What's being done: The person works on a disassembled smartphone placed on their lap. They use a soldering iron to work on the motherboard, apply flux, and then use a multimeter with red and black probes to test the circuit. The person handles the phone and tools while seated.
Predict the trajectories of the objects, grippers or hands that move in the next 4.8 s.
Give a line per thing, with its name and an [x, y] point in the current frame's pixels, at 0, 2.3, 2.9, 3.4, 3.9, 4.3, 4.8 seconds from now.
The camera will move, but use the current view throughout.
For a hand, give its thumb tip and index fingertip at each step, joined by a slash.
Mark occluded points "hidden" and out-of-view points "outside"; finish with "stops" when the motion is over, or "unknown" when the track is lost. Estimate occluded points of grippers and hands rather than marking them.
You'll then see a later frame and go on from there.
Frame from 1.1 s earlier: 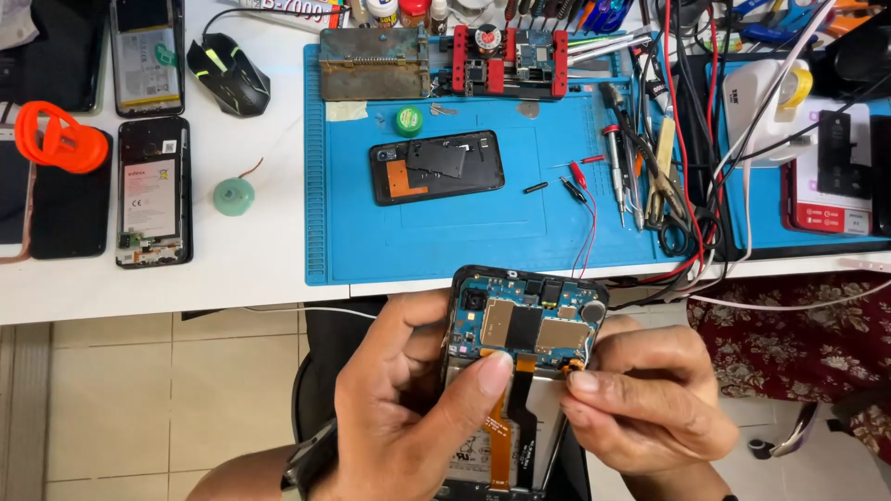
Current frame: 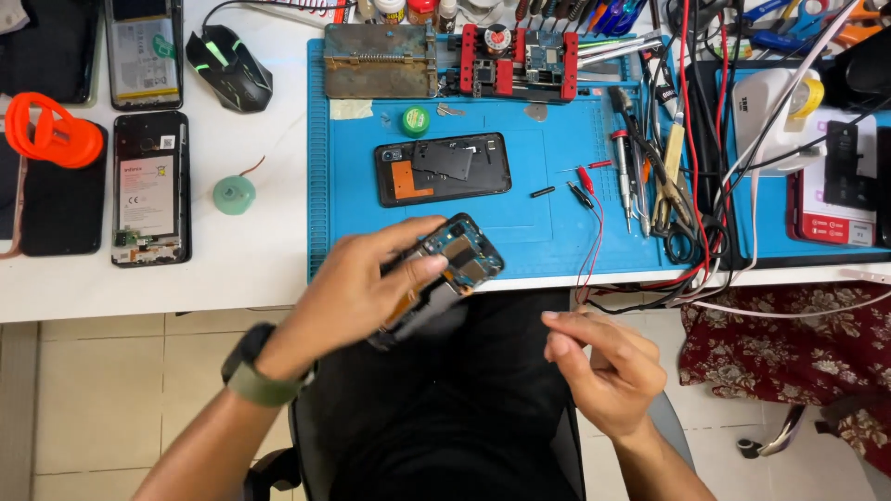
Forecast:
opened smartphone with orange flex cable: [429, 283] [435, 247] stops
green-handled soldering iron: hidden hidden [774, 269] [752, 267] [743, 268] [725, 254] [703, 226]
left hand: [443, 264]/[448, 221] [398, 222]/[384, 194] [498, 119]/[523, 111] [508, 122]/[547, 114] [508, 125]/[551, 115] [490, 109]/[531, 95] outside

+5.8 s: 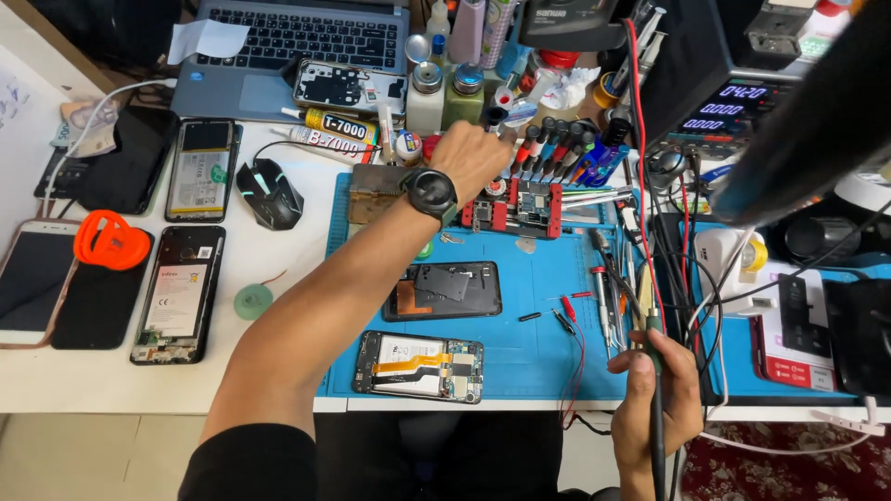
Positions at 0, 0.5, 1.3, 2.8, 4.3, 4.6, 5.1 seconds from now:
green-handled soldering iron: [654, 362] [670, 369] [667, 367] [597, 312] [510, 219] [507, 214] [529, 227]
left hand: [487, 151]/[485, 170] [488, 153]/[480, 168] [476, 158]/[474, 168] [465, 167]/[471, 168] [449, 161]/[486, 124] stops
right hand: [645, 359]/[653, 334] [659, 362]/[670, 339] [657, 362]/[667, 339] [575, 298]/[593, 277] [488, 203]/[489, 187] [488, 201]/[490, 185] [506, 210]/[505, 191]

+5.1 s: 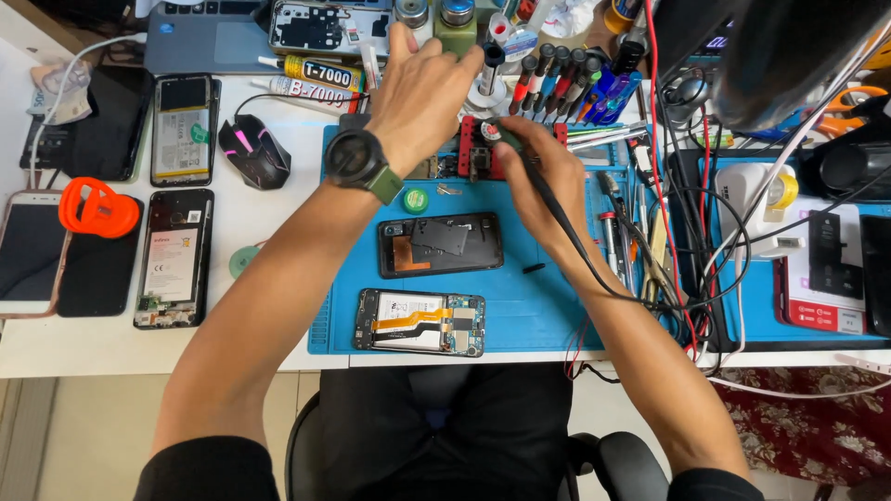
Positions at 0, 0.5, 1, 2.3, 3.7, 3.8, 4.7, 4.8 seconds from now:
opened smartphone with orange flex cable: [420, 321] [420, 321] [420, 321] [420, 321] [427, 317] [434, 319] [443, 311] [442, 310]
green-handled soldering iron: [529, 167] [547, 384] [521, 424] [532, 387] [517, 337] [523, 332] [534, 355] [529, 358]
thin piece of solder wire: hidden [486, 381] [476, 434] hidden hidden hidden hidden hidden
left hand: [442, 101]/[479, 58] [468, 384]/[449, 364] [472, 443]/[460, 413] [436, 365]/[434, 359] [401, 320]/[395, 323] [404, 322]/[400, 325] [458, 327]/[454, 333] [455, 322]/[454, 333]
right hand: [502, 150]/[501, 128] [506, 398]/[522, 366] [489, 427]/[498, 414] [483, 378]/[490, 368] [477, 343]/[501, 308] [484, 339]/[508, 304] [512, 351]/[519, 336] [502, 353]/[509, 338]

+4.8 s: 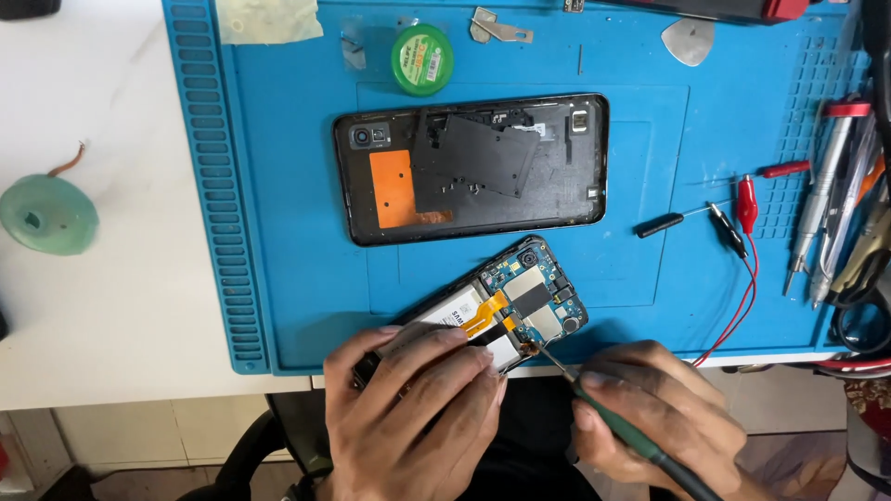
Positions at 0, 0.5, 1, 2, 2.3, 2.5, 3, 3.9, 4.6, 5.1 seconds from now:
green-handled soldering iron: [635, 438] [618, 435] [647, 436] [668, 389] [671, 389] [669, 389] [678, 388] [837, 407] outside [871, 366]
left hand: [500, 372]/[496, 389] [497, 361]/[494, 383] [496, 363]/[492, 386] [492, 363]/[493, 384] [495, 364]/[493, 384] [496, 362]/[492, 384] [499, 366]/[491, 385] [341, 310]/[340, 287] [321, 325]/[325, 298] [321, 319]/[327, 309]
right hand: [578, 408]/[592, 379] [565, 407]/[572, 369] [588, 404]/[601, 374] [587, 359]/[595, 336] [592, 359]/[598, 337] [592, 358]/[599, 336] [610, 360]/[614, 337] [741, 362]/[780, 311] outside [642, 290]/[857, 256]

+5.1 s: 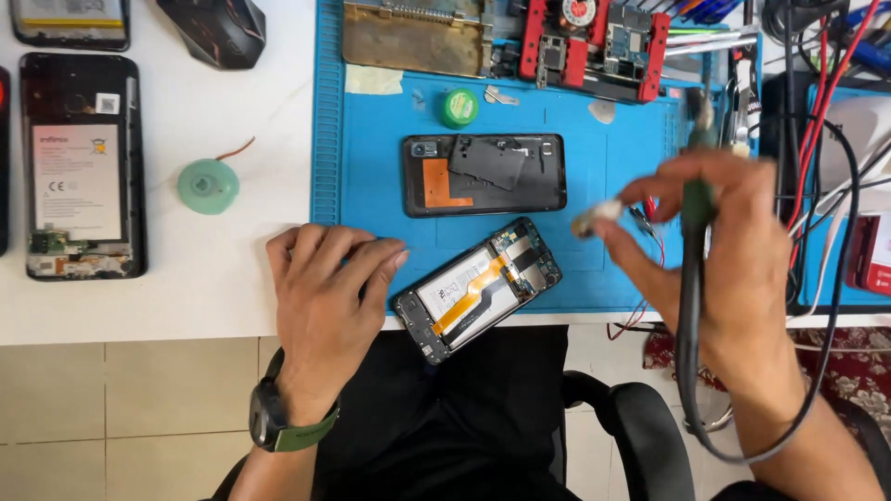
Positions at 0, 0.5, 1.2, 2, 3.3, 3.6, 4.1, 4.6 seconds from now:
green-handled soldering iron: [696, 223] [652, 285] [642, 314] [630, 313] [629, 314] [630, 316] [629, 314] [774, 254]
small flux bottle with white cap: [596, 220] [584, 272] [586, 304] [583, 314] [581, 314] [581, 317] [582, 316] [717, 267]
right hand: [593, 216]/[675, 167] [579, 289]/[640, 258] [578, 315]/[631, 292] [567, 317]/[617, 287] [572, 323]/[616, 296] [573, 325]/[611, 300] [571, 322]/[614, 297] [710, 282]/[764, 239]

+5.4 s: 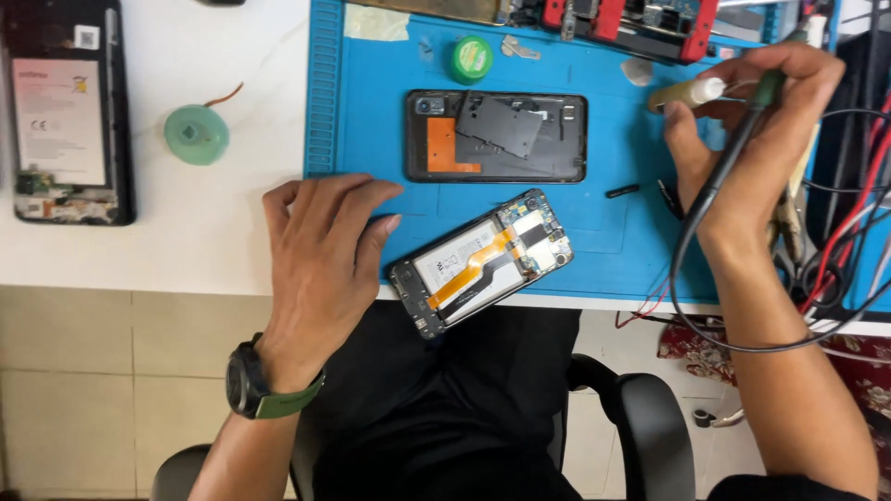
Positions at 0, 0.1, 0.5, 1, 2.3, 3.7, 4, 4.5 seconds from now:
green-handled soldering iron: [752, 118] [758, 114] [817, 158] [648, 363] [607, 334] [640, 280] stops
left hand: [391, 209]/[396, 196] [390, 216]/[393, 188] [386, 198]/[416, 199] [482, 346]/[502, 320] [528, 330]/[534, 336] [524, 333]/[526, 349] stops
right hand: [678, 93]/[761, 68] [679, 94]/[760, 68] [750, 118]/[842, 80] [611, 341]/[613, 319] [566, 316]/[578, 298] [588, 280]/[593, 261] stops

